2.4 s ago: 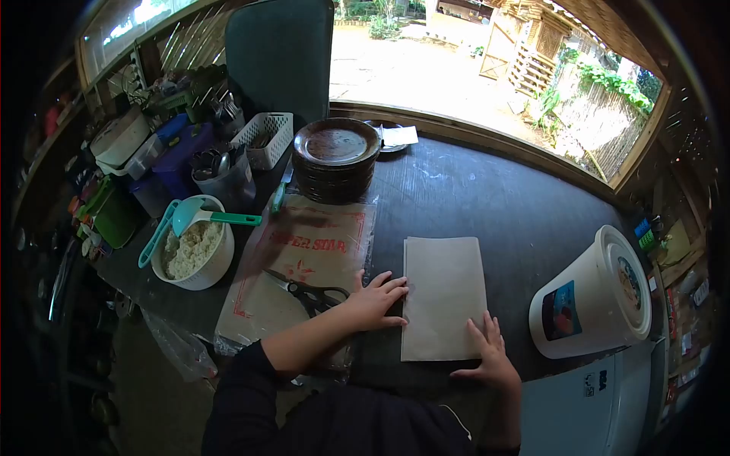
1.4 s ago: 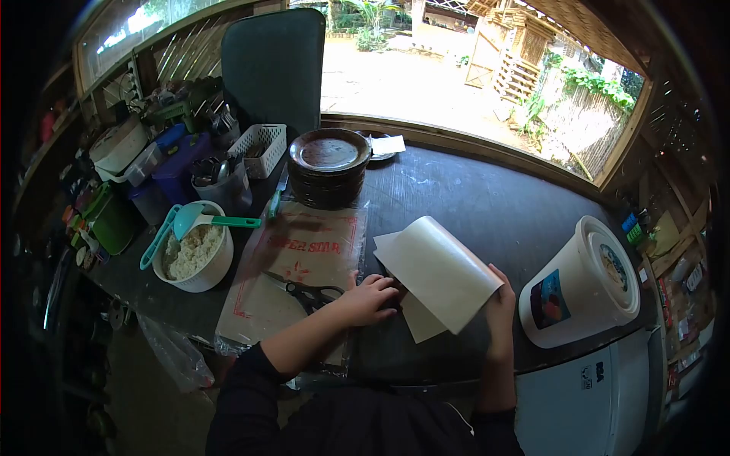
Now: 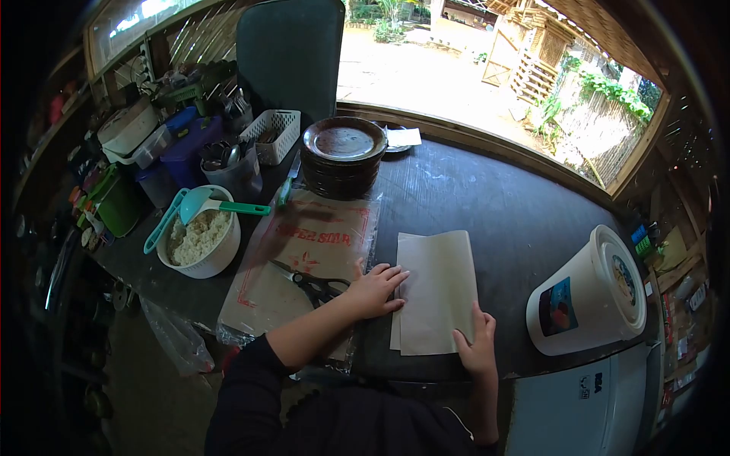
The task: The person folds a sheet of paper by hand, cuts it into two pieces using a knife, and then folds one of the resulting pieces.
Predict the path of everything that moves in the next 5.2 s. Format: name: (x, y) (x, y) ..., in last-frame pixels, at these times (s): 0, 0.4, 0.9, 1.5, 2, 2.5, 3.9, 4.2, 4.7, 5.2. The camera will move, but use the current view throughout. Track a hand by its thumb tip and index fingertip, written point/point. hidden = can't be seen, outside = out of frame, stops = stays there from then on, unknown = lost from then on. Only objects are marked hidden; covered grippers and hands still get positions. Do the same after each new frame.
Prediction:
left hand: (403, 304)/(405, 274) (397, 303)/(403, 283) (391, 308)/(392, 278) (391, 308)/(389, 278) (389, 310)/(390, 279) (387, 314)/(389, 282) (400, 331)/(414, 283) (401, 331)/(414, 282) (405, 328)/(415, 281) (443, 308)/(447, 275)
right hand: (455, 336)/(476, 305) (430, 340)/(435, 310) (399, 330)/(406, 304) unknown

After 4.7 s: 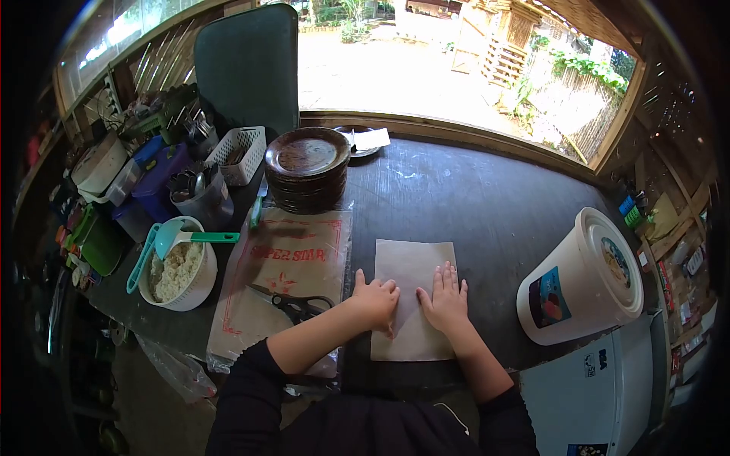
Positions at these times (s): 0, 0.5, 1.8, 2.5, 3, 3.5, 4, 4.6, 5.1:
left hand: (390, 339)/(395, 289) (428, 312)/(428, 278) (458, 259)/(455, 244) (466, 294)/(454, 242) (467, 291)/(458, 242) (457, 328)/(445, 273) (457, 333)/(448, 278) (462, 342)/(456, 296) (461, 342)/(454, 298)
right hand: (419, 291)/(441, 269) (431, 285)/(445, 265) (436, 293)/(456, 268) (430, 370)/(461, 336) (438, 387)/(462, 359) (462, 337)/(460, 335) (460, 301)/(458, 299) (452, 263)/(452, 263) (451, 245)/(451, 244)

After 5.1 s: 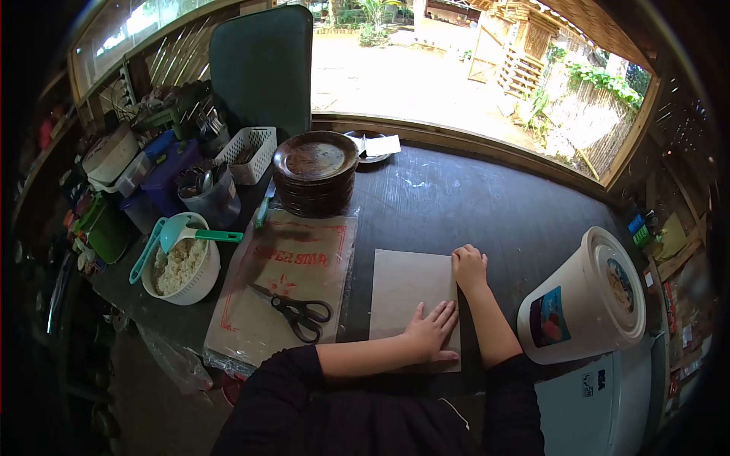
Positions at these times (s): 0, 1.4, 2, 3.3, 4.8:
left hand: (457, 357)/(454, 311) (451, 356)/(439, 297) unknown
right hand: (455, 257)/(456, 256) (447, 298)/(448, 299) (445, 293)/(447, 293) (442, 255)/(442, 256) (445, 279)/(445, 280)

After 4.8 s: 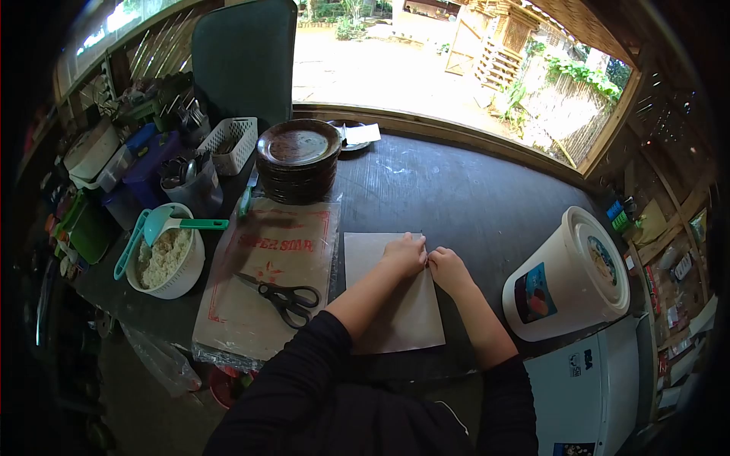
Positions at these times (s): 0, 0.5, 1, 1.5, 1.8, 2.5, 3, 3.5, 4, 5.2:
left hand: (424, 252)/(420, 240) (429, 277)/(421, 237) (437, 288)/(419, 236) (437, 289)/(418, 236) (437, 289)/(418, 236) (438, 319)/(424, 263) (437, 346)/(425, 289) unknown
right hand: (430, 260)/(430, 262) (436, 287)/(432, 281) (440, 315)/(439, 313) (441, 331)/(443, 332) (442, 341)/(444, 342) (449, 347)/(450, 347) (446, 343)/(445, 343) (440, 329)/(440, 329) (436, 306)/(438, 306) (422, 237)/(424, 238)

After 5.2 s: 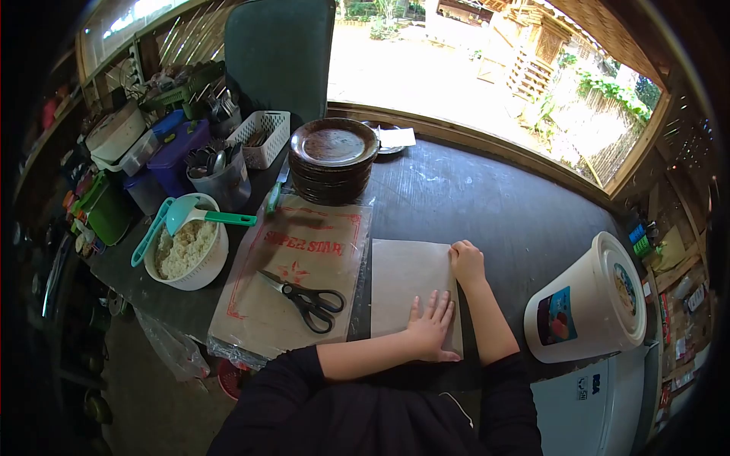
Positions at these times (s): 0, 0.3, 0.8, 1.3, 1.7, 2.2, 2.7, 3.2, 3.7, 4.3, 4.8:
folded brown paper sheet: (415, 298) (415, 298) (415, 302) (414, 303) (415, 304) (414, 304) (414, 305) (415, 300) (414, 286) (414, 282) (411, 298)
green-handled knife: (278, 185) (278, 185) (278, 185) (278, 185) (278, 185) (278, 185) (278, 185) (278, 185) (278, 185) (282, 198) (474, 306)
right hand: (452, 249)/(453, 250) (453, 244)/(454, 245) (455, 262)/(454, 261) (459, 302)/(458, 304) (464, 334)/(465, 333) (466, 354)/(466, 353) (464, 366)/(464, 363) (443, 328)/(443, 312) (274, 219)/(271, 203) (271, 214)/(283, 199) (468, 332)/(469, 312)

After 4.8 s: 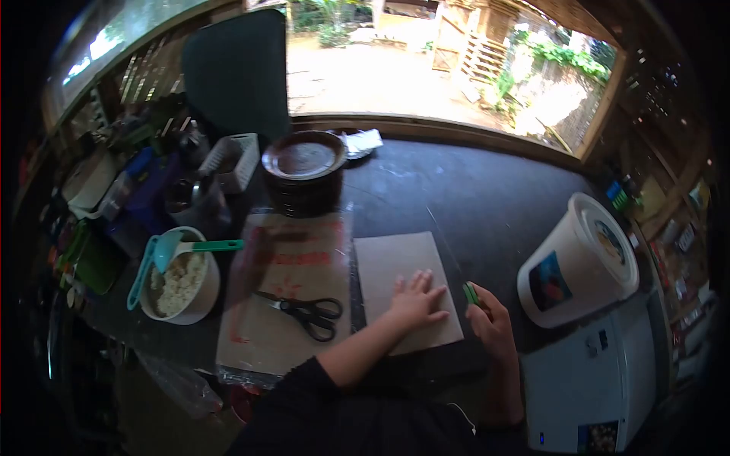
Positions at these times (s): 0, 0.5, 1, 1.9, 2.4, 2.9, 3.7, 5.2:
green-handled knife: (467, 286) (486, 377) (484, 379) (487, 375) (488, 375) (487, 377) (487, 379) (477, 357)
right hand: (466, 312)/(463, 293) (497, 416)/(500, 395) (490, 414)/(493, 395) (494, 414)/(498, 393) (494, 414)/(499, 393) unknown

